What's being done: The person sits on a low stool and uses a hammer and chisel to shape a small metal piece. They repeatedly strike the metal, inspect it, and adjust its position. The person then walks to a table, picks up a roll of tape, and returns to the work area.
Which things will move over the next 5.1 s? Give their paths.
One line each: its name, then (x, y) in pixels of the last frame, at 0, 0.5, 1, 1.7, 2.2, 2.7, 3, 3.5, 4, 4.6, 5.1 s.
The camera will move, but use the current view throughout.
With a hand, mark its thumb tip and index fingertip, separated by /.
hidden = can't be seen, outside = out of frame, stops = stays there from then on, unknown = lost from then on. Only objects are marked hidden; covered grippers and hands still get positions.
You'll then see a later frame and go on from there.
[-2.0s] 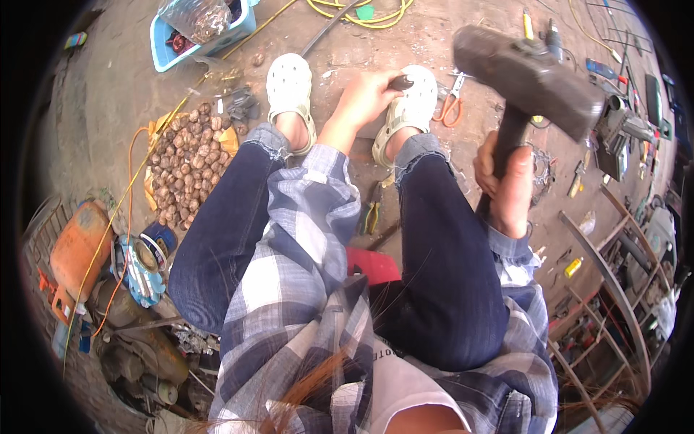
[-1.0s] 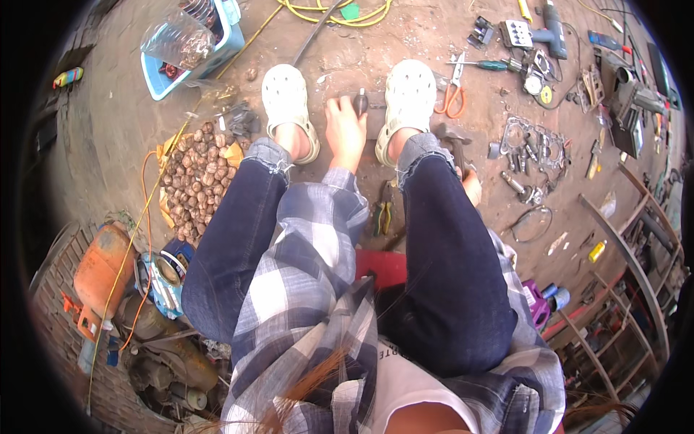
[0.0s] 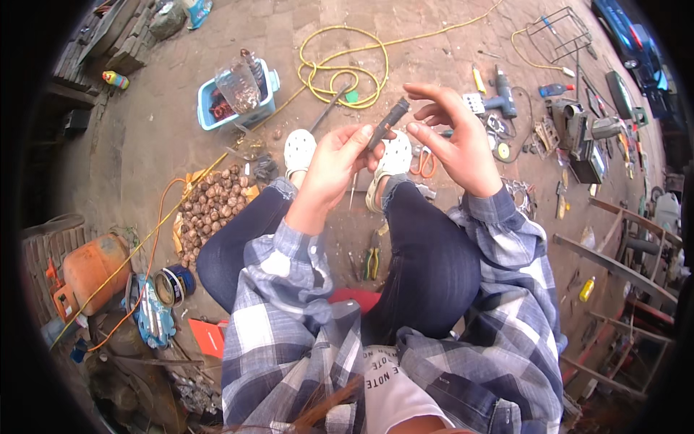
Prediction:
short black-sheathed copper cable piece: (386, 125) (383, 158) (370, 164) (379, 152) (380, 160) (366, 156) (366, 160) (367, 158) (371, 157) (369, 166) (365, 172)
left hand: (369, 127)/(387, 135) (356, 174)/(372, 142) (360, 183)/(363, 155) (359, 171)/(358, 139) (361, 176)/(361, 152) (358, 170)/(355, 141) (358, 166)/(356, 135) (358, 169)/(358, 139) (359, 171)/(355, 150) (345, 168)/(347, 150) (341, 168)/(343, 151)
right hand: (416, 128)/(412, 92) (417, 170)/(417, 140) (403, 147)/(395, 151) (396, 165)/(393, 137) (397, 164)/(392, 142) (388, 165)/(384, 148) (385, 169)/(382, 155) (377, 175)/(370, 157) (380, 175)/(365, 175) (384, 175)/(378, 170) (377, 184)/(374, 176)

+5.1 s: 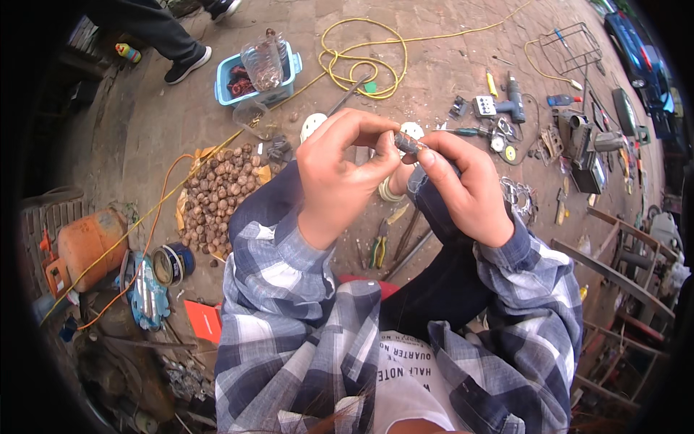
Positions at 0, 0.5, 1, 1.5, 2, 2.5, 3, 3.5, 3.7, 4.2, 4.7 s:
short black-sheathed copper cable piece: (410, 144) (397, 126) (324, 117) (267, 114) (299, 116) (338, 116) (378, 107) (393, 133) (393, 133) (387, 127) (385, 127)
utility knife blade: (360, 253) (360, 253) (360, 253) (369, 214) (379, 169) (390, 121) (454, 112) (442, 122) (439, 125) (432, 127) (432, 134)
left hand: (387, 138)/(393, 122) (384, 117)/(399, 104) (264, 86)/(285, 78) (254, 98)/(275, 86) (291, 97)/(305, 89) (319, 92)/(341, 89) (381, 115)/(399, 93) (425, 137)/(420, 107) (422, 135)/(416, 108) (414, 132)/(403, 98) (414, 136)/(403, 108)
right hand: (422, 155)/(415, 150) (422, 137)/(406, 130) (390, 182)/(394, 178) (359, 268)/(362, 268) (347, 259)/(350, 261) (392, 147)/(395, 151) (476, 138)/(465, 111) (467, 143)/(458, 129) (463, 144)/(459, 134) (454, 149)/(449, 143) (446, 155)/(442, 148)

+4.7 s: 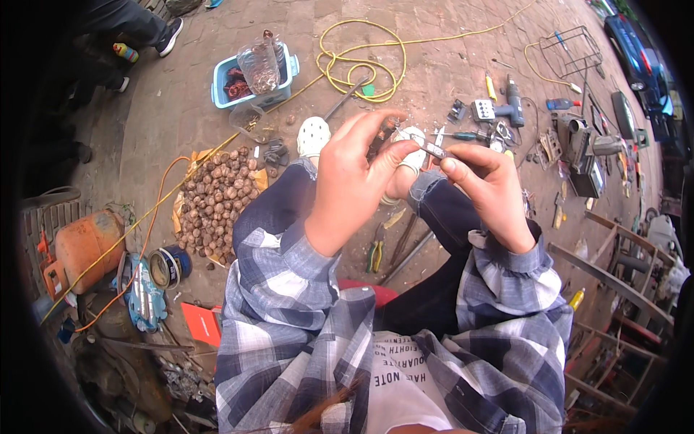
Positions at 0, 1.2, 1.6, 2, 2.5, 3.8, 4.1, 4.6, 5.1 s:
short black-sheathed copper cable piece: (382, 138) (394, 135) (384, 262) (378, 251) (380, 246) (406, 182) (379, 146) (385, 119) (364, 192)
utility knife blade: (430, 149) (442, 234) (377, 350) (403, 318) (401, 260) (585, 247) (507, 92) (407, 3) outside
left hand: (411, 147)/(401, 118) (428, 153)/(425, 121) (393, 263)/(403, 249) (377, 253)/(386, 240) (381, 253)/(388, 241) (411, 158)/(422, 157) (373, 125)/(390, 138) (390, 110)/(400, 123) (348, 193)/(378, 192)
right hand: (444, 166)/(440, 158) (448, 182)/(436, 177) (406, 281)/(393, 277) (382, 264)/(381, 255) (377, 258)/(379, 249) (540, 168)/(527, 157) (480, 37)/(464, 36) (425, 46)/(408, 55) (427, 93)/(417, 156)

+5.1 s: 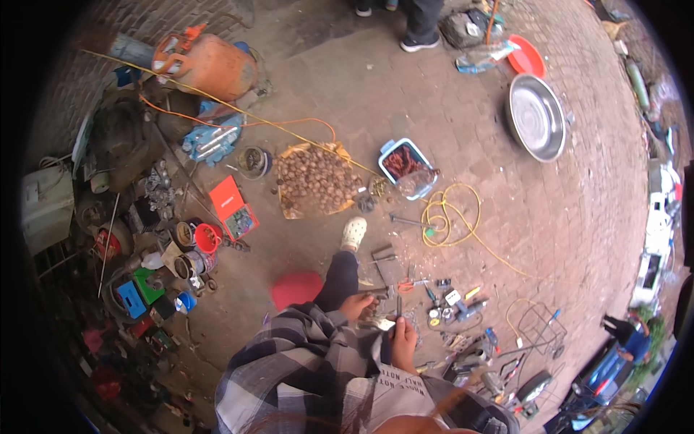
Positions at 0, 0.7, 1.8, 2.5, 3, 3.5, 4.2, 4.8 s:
short black-sheathed copper cable piece: (374, 296) (302, 6) hidden hidden hidden hidden hidden hidden
utility knife blade: (399, 308) outside hidden hidden hidden hidden hidden hidden
left hand: (372, 293)/(376, 299) (304, 2)/(319, 5) outside unknown
right hand: (401, 318)/(388, 319) (317, 8)/(315, 13) unknown

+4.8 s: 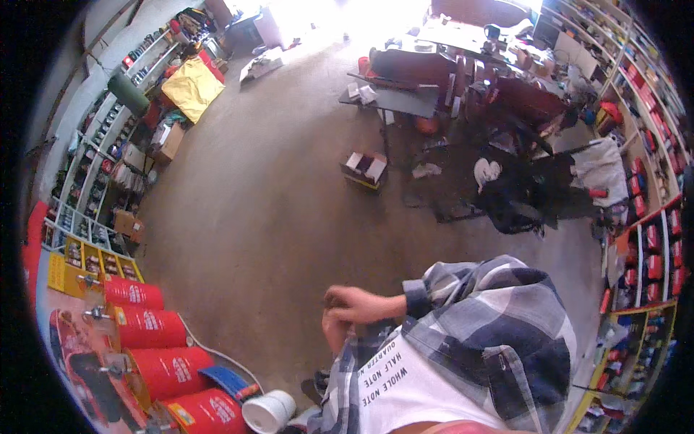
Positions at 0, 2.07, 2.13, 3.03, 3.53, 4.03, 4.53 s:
short black-sheathed copper cable piece: hidden (323, 29) (327, 23) (396, 7) (443, 47) (443, 46) (410, 16)
utility knife blade: hidden (322, 24) (326, 19) (397, 7) (445, 47) (445, 46) hidden
left hand: (333, 308)/(336, 302) (325, 31)/(329, 32) (329, 27)/(332, 27) (395, 10)/(398, 13) (402, 19)/(402, 22) stops
right hand: (330, 313)/(326, 301) (321, 31)/(325, 31) (324, 26)/(329, 26) (390, 11)/(393, 14) (438, 50)/(440, 53) (439, 48)/(440, 52) (406, 17)/(409, 21)

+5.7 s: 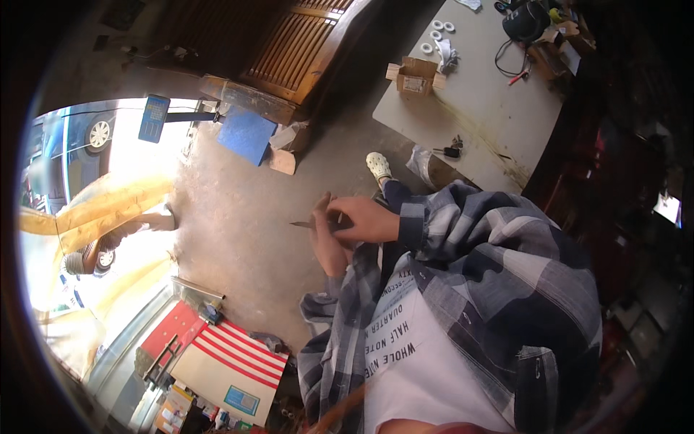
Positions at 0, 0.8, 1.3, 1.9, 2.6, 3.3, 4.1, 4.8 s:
short black-sheathed copper cable piece: (331, 225) (454, 123) (463, 117) (466, 102) (469, 79) stops
utility knife blade: (304, 225) (458, 120) (468, 115) (469, 106) (471, 93) stops
white cloth rag: (447, 55) (447, 55) (447, 55) (458, 56) (484, 79) (479, 76) stops
white tape roll: (426, 48) (426, 48) (426, 48) (426, 48) (434, 48) (423, 30) (428, 6) (424, 65)
white tape roll: (436, 35) (436, 35) (436, 35) (436, 35) (436, 35) (442, 35) (447, 13) (439, 85)
left hand: (318, 212)/(330, 197) (331, 94)/(337, 97) (387, 82)/(382, 80) (397, 91)/(396, 88) (425, 64)/(426, 51) (417, 38)/(420, 44) (412, 12)/(429, 29) (419, 79)/(413, 76)
right hand: (338, 237)/(329, 217) (444, 125)/(448, 134) (452, 124)/(460, 129) (451, 68)/(459, 68) (490, 92)/(491, 97) (437, 46)/(453, 42) (445, 30)/(455, 26) (434, 94)/(443, 99)

